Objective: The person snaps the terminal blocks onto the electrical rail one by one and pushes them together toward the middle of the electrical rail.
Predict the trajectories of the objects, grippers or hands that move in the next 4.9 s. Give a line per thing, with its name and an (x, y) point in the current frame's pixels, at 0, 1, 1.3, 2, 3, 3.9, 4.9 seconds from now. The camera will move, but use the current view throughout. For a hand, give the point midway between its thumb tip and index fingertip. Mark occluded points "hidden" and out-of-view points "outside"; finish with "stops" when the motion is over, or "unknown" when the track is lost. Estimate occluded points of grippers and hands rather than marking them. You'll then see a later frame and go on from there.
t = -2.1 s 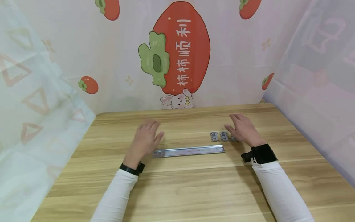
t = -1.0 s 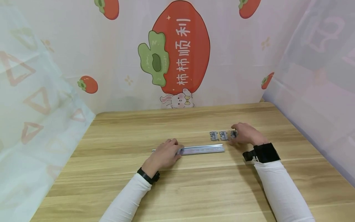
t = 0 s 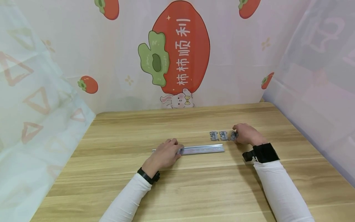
gray terminal block: (234, 134) (223, 131) (213, 133) (199, 137) (192, 144) (192, 146) (192, 148)
right hand: (232, 135) (216, 134) (208, 136) (195, 140) (188, 146) stops

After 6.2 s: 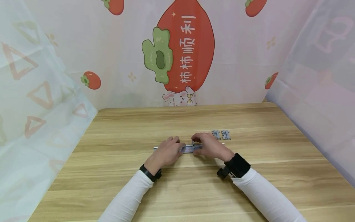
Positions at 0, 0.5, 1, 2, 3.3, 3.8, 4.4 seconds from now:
right hand: (190, 147) (187, 147) (187, 146) (218, 132) (222, 134) (220, 132) (216, 131)

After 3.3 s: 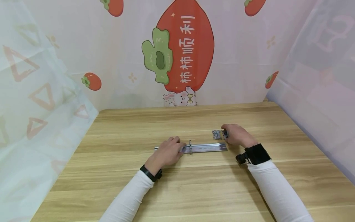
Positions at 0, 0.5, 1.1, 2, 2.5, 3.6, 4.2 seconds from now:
gray terminal block: (225, 133) (226, 131) (224, 129) (218, 129) (216, 130) (209, 134) (203, 137)
right hand: (222, 134) (221, 131) (217, 131) (213, 133) (211, 134) (205, 137) (199, 140)

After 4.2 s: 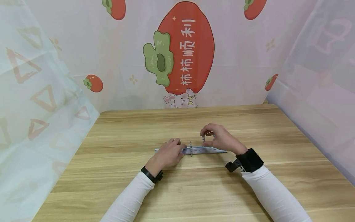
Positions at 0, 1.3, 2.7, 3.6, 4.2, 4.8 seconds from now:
gray terminal block: (204, 138) (196, 141) (195, 147) stops
right hand: (199, 141) (191, 142) (191, 148) stops

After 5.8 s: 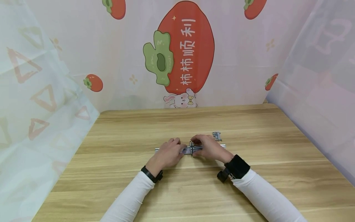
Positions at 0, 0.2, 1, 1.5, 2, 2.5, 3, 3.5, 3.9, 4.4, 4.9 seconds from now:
right hand: (189, 148) (189, 148) (188, 148) (189, 147) (202, 136) (213, 135) (212, 137) (213, 139) (214, 139) (214, 136) (212, 135)

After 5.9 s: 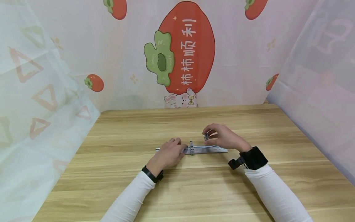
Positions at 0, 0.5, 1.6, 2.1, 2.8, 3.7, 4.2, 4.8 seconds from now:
gray terminal block: (206, 136) (205, 138) (201, 142) (197, 145) (197, 146) stops
right hand: (202, 140) (201, 140) (197, 143) (195, 147) (194, 147) (194, 150) stops

